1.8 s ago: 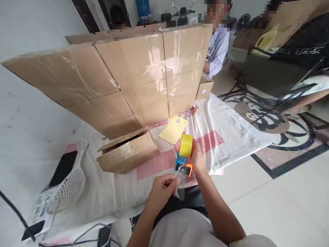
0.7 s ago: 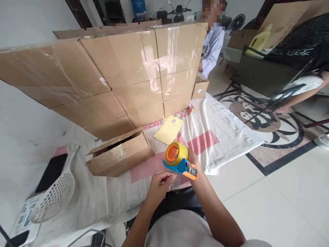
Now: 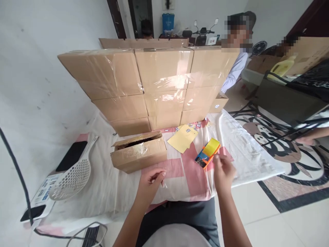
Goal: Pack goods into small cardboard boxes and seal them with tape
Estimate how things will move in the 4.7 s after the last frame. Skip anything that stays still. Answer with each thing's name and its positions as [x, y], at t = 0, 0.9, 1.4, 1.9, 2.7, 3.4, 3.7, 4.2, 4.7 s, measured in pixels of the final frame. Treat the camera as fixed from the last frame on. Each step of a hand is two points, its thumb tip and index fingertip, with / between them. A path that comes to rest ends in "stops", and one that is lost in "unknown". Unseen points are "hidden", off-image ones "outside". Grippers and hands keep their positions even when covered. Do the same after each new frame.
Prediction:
strip of clear tape: [163, 181] [145, 139] [141, 141] [144, 138] [141, 141] [139, 141] [141, 140] [144, 136] [144, 136]
left hand: [165, 171]/[168, 171] [136, 147]/[140, 142] [136, 148]/[141, 145] stops
right hand: [210, 155]/[209, 155] [153, 138]/[155, 144] [150, 139]/[151, 141] [153, 134]/[153, 135] [152, 140]/[151, 135] [146, 147]/[145, 138] [153, 154]/[152, 149] [198, 123]/[199, 125] [186, 118]/[187, 118]

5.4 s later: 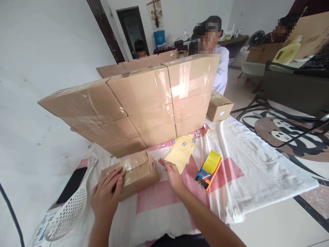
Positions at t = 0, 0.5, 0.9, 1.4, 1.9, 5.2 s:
small cardboard box: [131, 174] [129, 173] [129, 174] [126, 174] [126, 174] [222, 116]
left hand: [121, 177]/[124, 170] [120, 177]/[123, 171] [120, 177]/[123, 170] [119, 176]/[123, 170] [119, 176]/[122, 170] [84, 124]/[86, 123]
right hand: [164, 161]/[157, 162] [156, 169]/[152, 163] [155, 169]/[152, 163] [153, 174]/[151, 165] [152, 178]/[152, 164] unknown

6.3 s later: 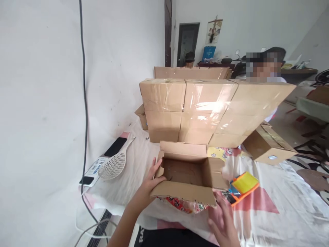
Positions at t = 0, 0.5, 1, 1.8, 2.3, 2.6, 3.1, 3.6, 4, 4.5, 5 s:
small cardboard box: [186, 175] [188, 176] [183, 175] [181, 171] [182, 172] [183, 167] [185, 169] [183, 167] stops
red and clear snack bag: [184, 204] [186, 212] [184, 191] [181, 165] [183, 160] stops
left hand: [162, 186]/[166, 180] [159, 199]/[164, 174] [166, 192]/[170, 173] [160, 180]/[162, 168] [167, 188]/[160, 162] [164, 164]/[160, 150] [165, 163]/[167, 150] [189, 178]/[185, 161] stops
right hand: [212, 214]/[216, 198] [207, 224]/[206, 217] unknown

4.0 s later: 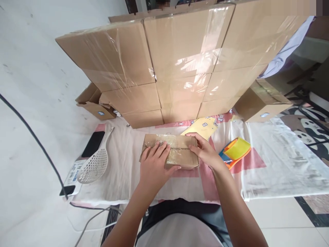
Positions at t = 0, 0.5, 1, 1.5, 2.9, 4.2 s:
orange and blue tape dispenser with yellow roll: [234, 153] [234, 153] [234, 153] [229, 155] [232, 157] [228, 158]
left hand: [179, 164]/[171, 147] [179, 165]/[171, 145] [177, 164]/[171, 148] [175, 165]/[172, 150] [223, 176]/[217, 183] [223, 182]/[216, 191]
right hand: [189, 146]/[186, 137] [194, 146]/[194, 136] [253, 159]/[256, 157] [226, 144]/[223, 145] [243, 146]/[224, 147] [241, 143]/[230, 151]

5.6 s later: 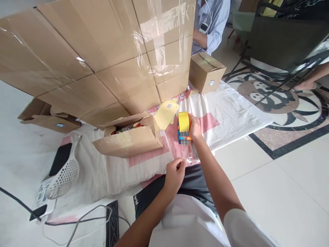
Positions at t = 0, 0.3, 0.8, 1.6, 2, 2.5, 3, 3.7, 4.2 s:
orange and blue tape dispenser with yellow roll: [184, 128] [183, 128] [182, 129] [182, 129] [181, 130] [181, 130] [181, 131] [181, 132] [176, 122]
left hand: [186, 160]/[179, 170] [185, 162]/[178, 172] [184, 167]/[179, 177] [185, 169]/[181, 179] [185, 169]/[183, 180] [186, 169]/[183, 179] [186, 167]/[184, 177] [194, 178]/[191, 186] [173, 158]/[176, 160]
right hand: [192, 111]/[185, 119] [192, 112]/[185, 117] [189, 112]/[182, 121] [189, 114]/[183, 122] [188, 116]/[181, 122] [188, 117]/[180, 124] unknown

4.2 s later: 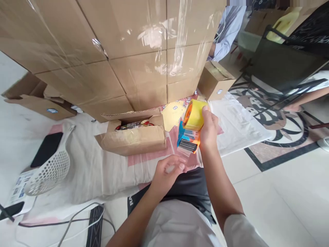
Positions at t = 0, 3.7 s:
orange and blue tape dispenser with yellow roll: [191, 126] [208, 146]
left hand: [184, 163]/[185, 165] [194, 178]/[191, 194]
right hand: [205, 106]/[195, 116] [234, 130]/[216, 126]

